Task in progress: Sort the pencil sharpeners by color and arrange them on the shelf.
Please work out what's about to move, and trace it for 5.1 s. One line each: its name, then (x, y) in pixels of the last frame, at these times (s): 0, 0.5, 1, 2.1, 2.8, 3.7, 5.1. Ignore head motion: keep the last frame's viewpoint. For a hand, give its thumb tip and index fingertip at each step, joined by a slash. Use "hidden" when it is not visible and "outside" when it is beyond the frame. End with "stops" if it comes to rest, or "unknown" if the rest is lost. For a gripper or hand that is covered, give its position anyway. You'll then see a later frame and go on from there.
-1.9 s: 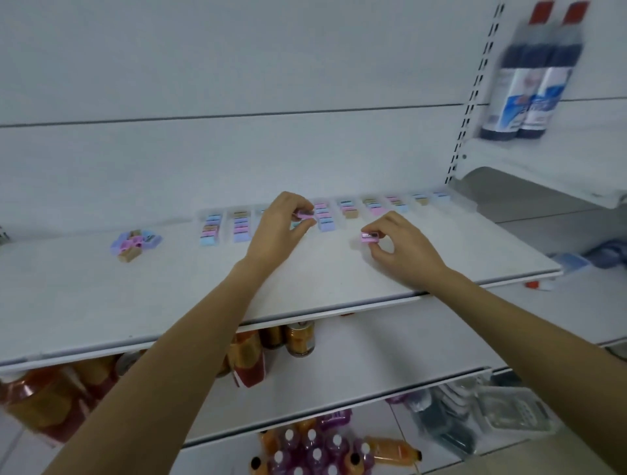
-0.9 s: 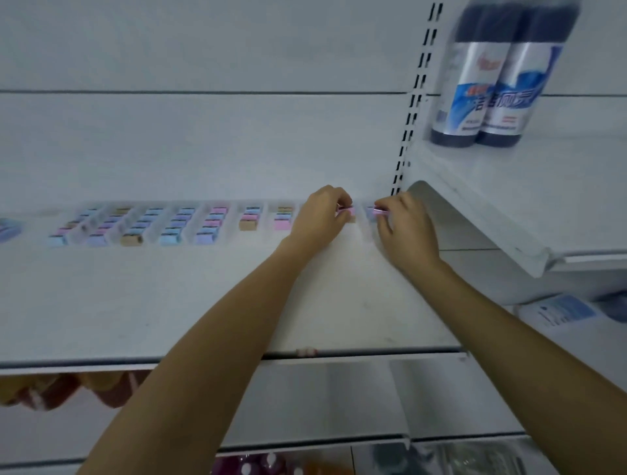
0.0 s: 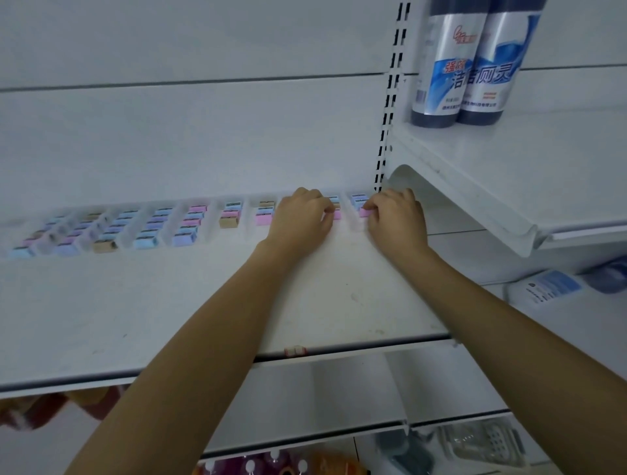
left hand: (328, 207)/(330, 206) (329, 208)/(331, 203) (257, 182)/(258, 181) outside outside outside outside
right hand: (379, 208)/(366, 207) (374, 206)/(365, 205) (354, 197)/(343, 192) outside outside outside outside

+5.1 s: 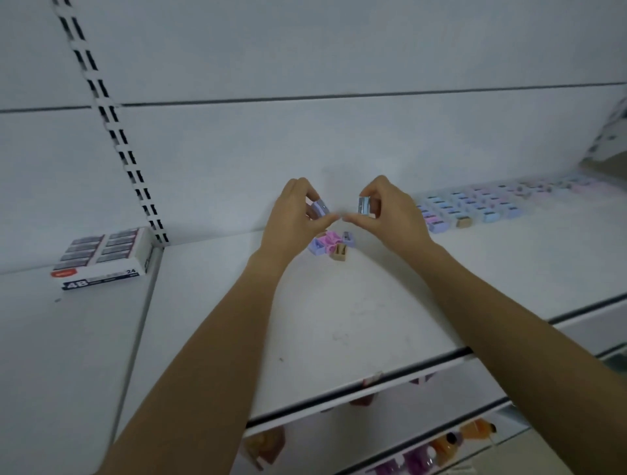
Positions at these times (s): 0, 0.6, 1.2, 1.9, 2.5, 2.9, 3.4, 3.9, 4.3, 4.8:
purple pencil sharpener: (319, 208) (368, 193) (556, 202) (564, 171) (538, 200) (538, 204) (541, 204) (540, 204) hidden hidden
light blue pencil sharpener: (364, 205) (453, 226) (625, 228) (614, 178) (562, 195) (553, 201) (555, 200) (555, 200) hidden hidden
left hand: (336, 213)/(317, 201) (378, 201)/(374, 189) (560, 206)/(550, 193) (565, 169)/(556, 165) (533, 199)/(528, 196) (535, 195)/(523, 196) (534, 196)/(525, 197) (537, 184)/(524, 184) (530, 156)/(519, 159) (423, 198)/(418, 203)
right hand: (343, 214)/(364, 199) (439, 236)/(436, 222) (617, 230)/(603, 218) (612, 183)/(598, 171) (559, 197)/(550, 190) (557, 196)/(544, 197) (562, 195)/(546, 196) (567, 187)/(551, 185) (546, 192)/(528, 195) (469, 211)/(454, 219)

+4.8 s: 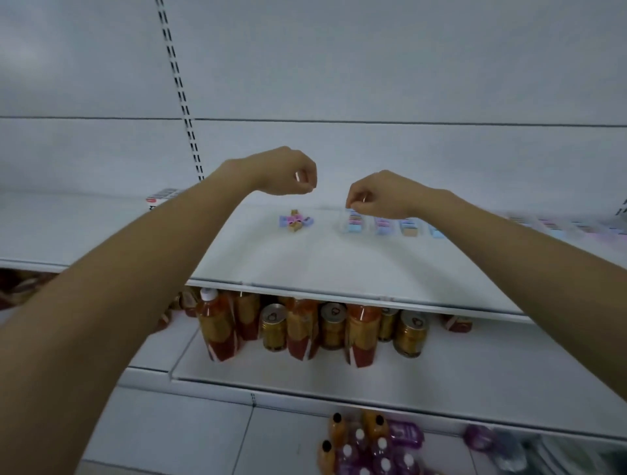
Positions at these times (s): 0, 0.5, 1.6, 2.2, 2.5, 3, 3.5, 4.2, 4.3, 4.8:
purple pencil sharpener: (284, 221) (284, 221) (277, 213) (270, 211) (269, 215) (274, 208) (354, 210) (538, 240) (546, 232) (552, 216)
purple pencil sharpener: (308, 221) (308, 221) (300, 227) (290, 216) (290, 218) (287, 215) (378, 233) (591, 275) (594, 263) (619, 230)
left hand: (310, 185)/(312, 190) (263, 198)/(268, 200) (278, 218)/(286, 207) (273, 213)/(277, 211) (266, 221)/(278, 209) (273, 213)/(279, 207) (347, 213)/(358, 201) (545, 244)/(546, 241) (551, 234)/(552, 231) (553, 218)/(555, 211)
right hand: (355, 203)/(349, 209) (306, 206)/(303, 210) (294, 221)/(296, 217) (287, 220)/(293, 211) (286, 219)/(296, 216) (288, 217)/(294, 213) (384, 239)/(379, 227) (576, 274)/(564, 264) (578, 263)/(569, 254) (620, 234)/(600, 228)

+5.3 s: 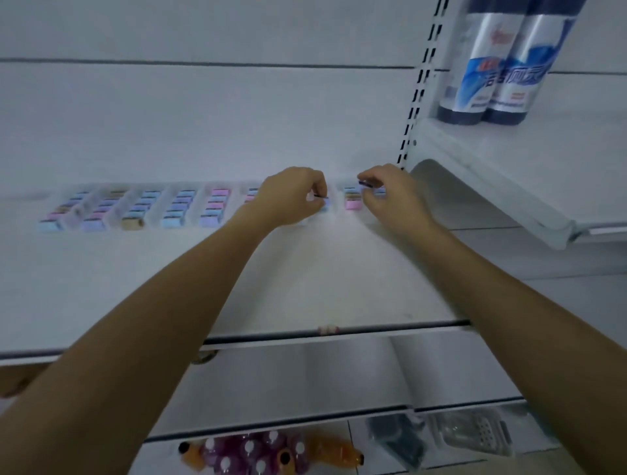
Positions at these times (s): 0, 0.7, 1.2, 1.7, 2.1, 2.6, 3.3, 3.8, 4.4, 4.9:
purple pencil sharpener: (319, 199) (317, 210) (323, 212) hidden hidden hidden hidden hidden hidden hidden
purple pencil sharpener: (366, 183) (350, 212) (351, 211) (354, 211) stops
left hand: (325, 195)/(322, 191) (317, 209)/(315, 210) (315, 208)/(318, 205) (261, 175)/(266, 173) outside outside outside outside outside outside
right hand: (366, 192)/(360, 180) (365, 205)/(354, 204) (369, 198)/(355, 199) (289, 187)/(282, 187) (33, 229)/(41, 222) outside outside outside outside outside

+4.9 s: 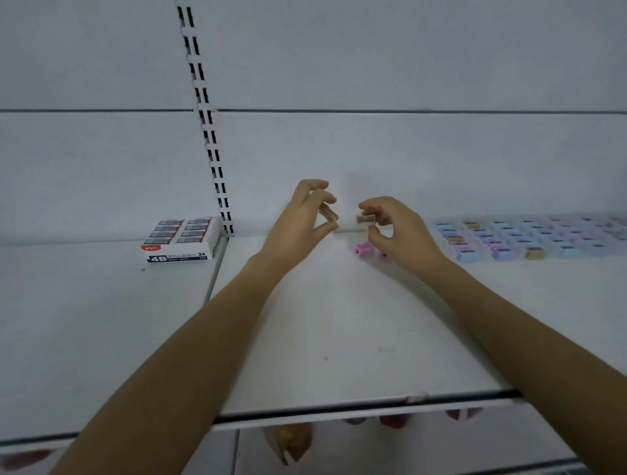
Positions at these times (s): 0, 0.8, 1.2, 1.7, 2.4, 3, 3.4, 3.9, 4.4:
brown pencil sharpener: (328, 213) (473, 219) outside outside outside outside outside outside (626, 215)
brown pencil sharpener: (366, 218) (533, 256) outside outside outside outside outside outside outside
left hand: (332, 223)/(330, 202) (471, 222)/(479, 208) outside outside outside outside outside outside outside
right hand: (372, 226)/(359, 210) (531, 260)/(516, 247) outside outside outside outside outside outside outside

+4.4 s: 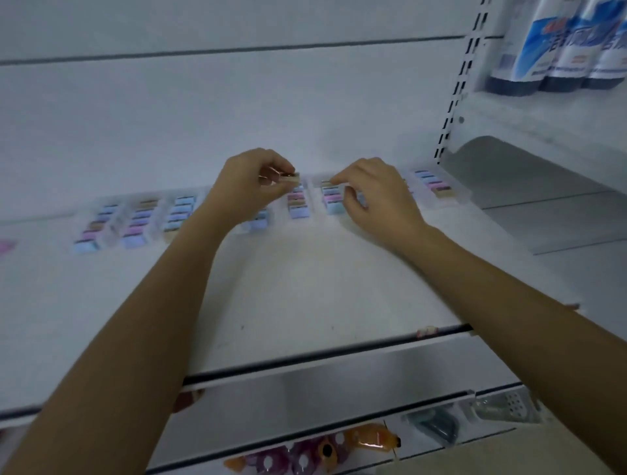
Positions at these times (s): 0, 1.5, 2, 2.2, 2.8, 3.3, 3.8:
brown pencil sharpener: (288, 179) (301, 218) stops
pink pencil sharpener: (5, 247) (5, 247) (5, 247) (5, 247) (5, 247) (5, 247) outside
left hand: (292, 183)/(291, 171) (299, 200)/(294, 191) (193, 167)/(199, 161) (24, 195)/(41, 190) outside outside outside
right hand: (348, 188)/(335, 185) (339, 212)/(324, 207) (246, 198)/(230, 194) (111, 219)/(100, 212) outside outside outside

